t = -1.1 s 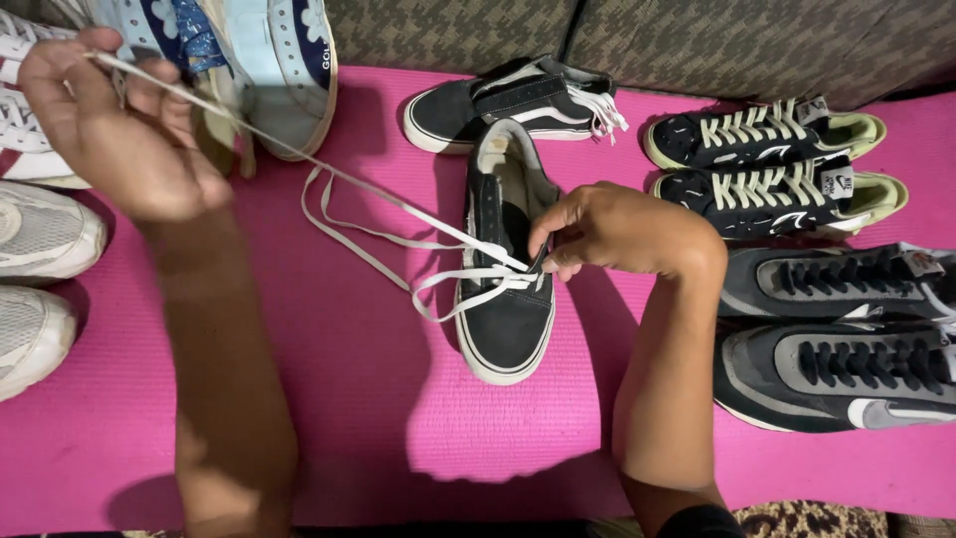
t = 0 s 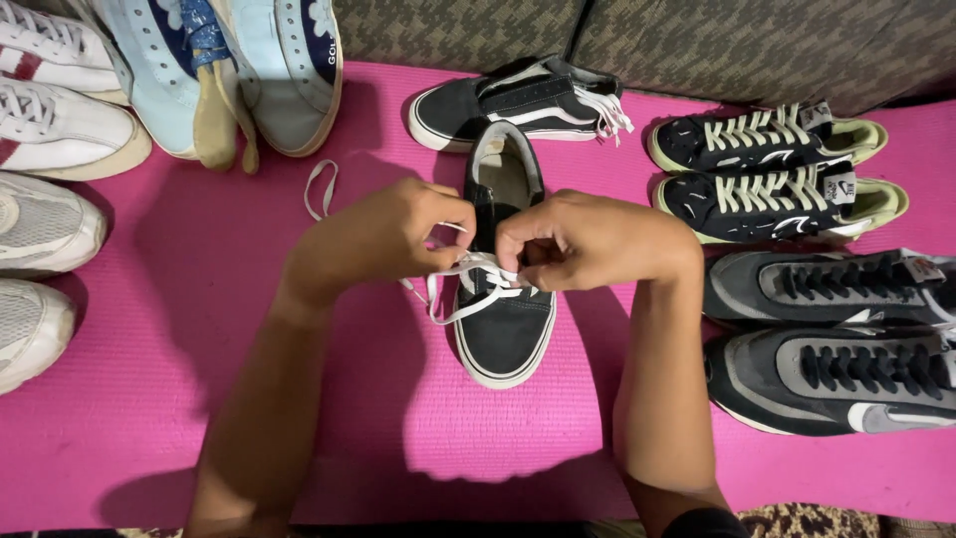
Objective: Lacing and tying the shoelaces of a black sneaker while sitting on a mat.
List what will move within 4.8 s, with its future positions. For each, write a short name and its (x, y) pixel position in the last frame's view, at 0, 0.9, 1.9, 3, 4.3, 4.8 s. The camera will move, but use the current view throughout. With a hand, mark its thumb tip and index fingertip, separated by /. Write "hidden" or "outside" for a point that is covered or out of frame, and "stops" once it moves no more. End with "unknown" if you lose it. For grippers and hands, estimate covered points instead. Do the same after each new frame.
white shoelace: (456, 276) (503, 274) (487, 267) (403, 208) (476, 262) (467, 244)
left hand: (459, 260)/(459, 254) (448, 250)/(437, 264) (473, 254)/(460, 262) (104, 30)/(124, 37) (468, 276)/(460, 271) (486, 268)/(499, 243)
right hand: (526, 283)/(511, 284) (626, 212)/(618, 233) (586, 223)/(568, 198) (527, 256)/(516, 260) (523, 251)/(509, 250) (530, 266)/(514, 251)

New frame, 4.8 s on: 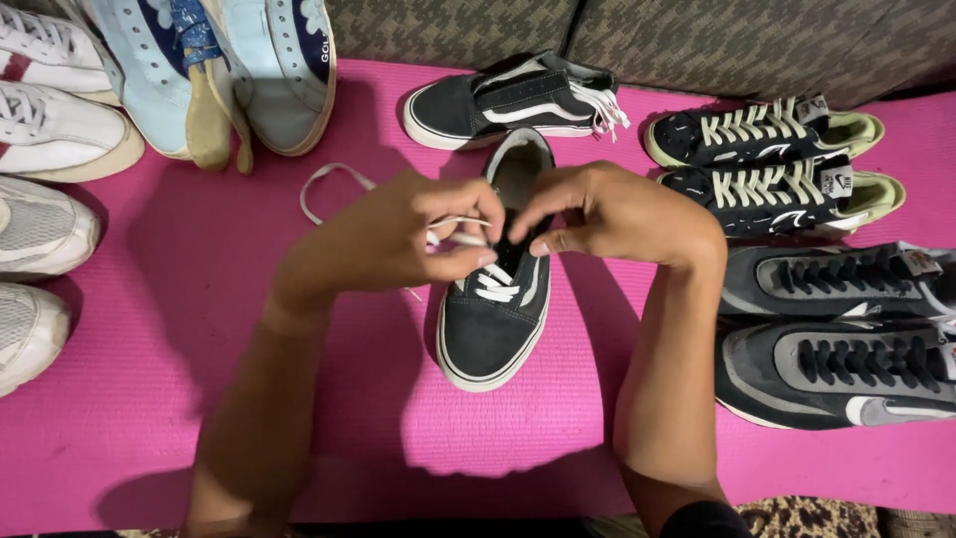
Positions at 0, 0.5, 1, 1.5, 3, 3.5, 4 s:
black sneaker with white sole: (497, 262) (504, 262) (504, 262) (520, 260) (516, 268) (523, 272) (512, 259)
white shoelace: (463, 242) (507, 218) (507, 177) (489, 184) (488, 173) (490, 205) (517, 170)
left hand: (483, 265)/(495, 241) (530, 211)/(536, 177) (475, 217)/(450, 133) (539, 340)/(477, 257) (506, 341)/(498, 274) (521, 341)/(497, 267) (512, 218)/(514, 196)
right hand: (527, 263)/(511, 248) (504, 233)/(514, 231) (539, 131)/(532, 159) (525, 99)/(521, 137) (544, 104)/(531, 140) (523, 170)/(518, 203) (520, 97)/(544, 135)

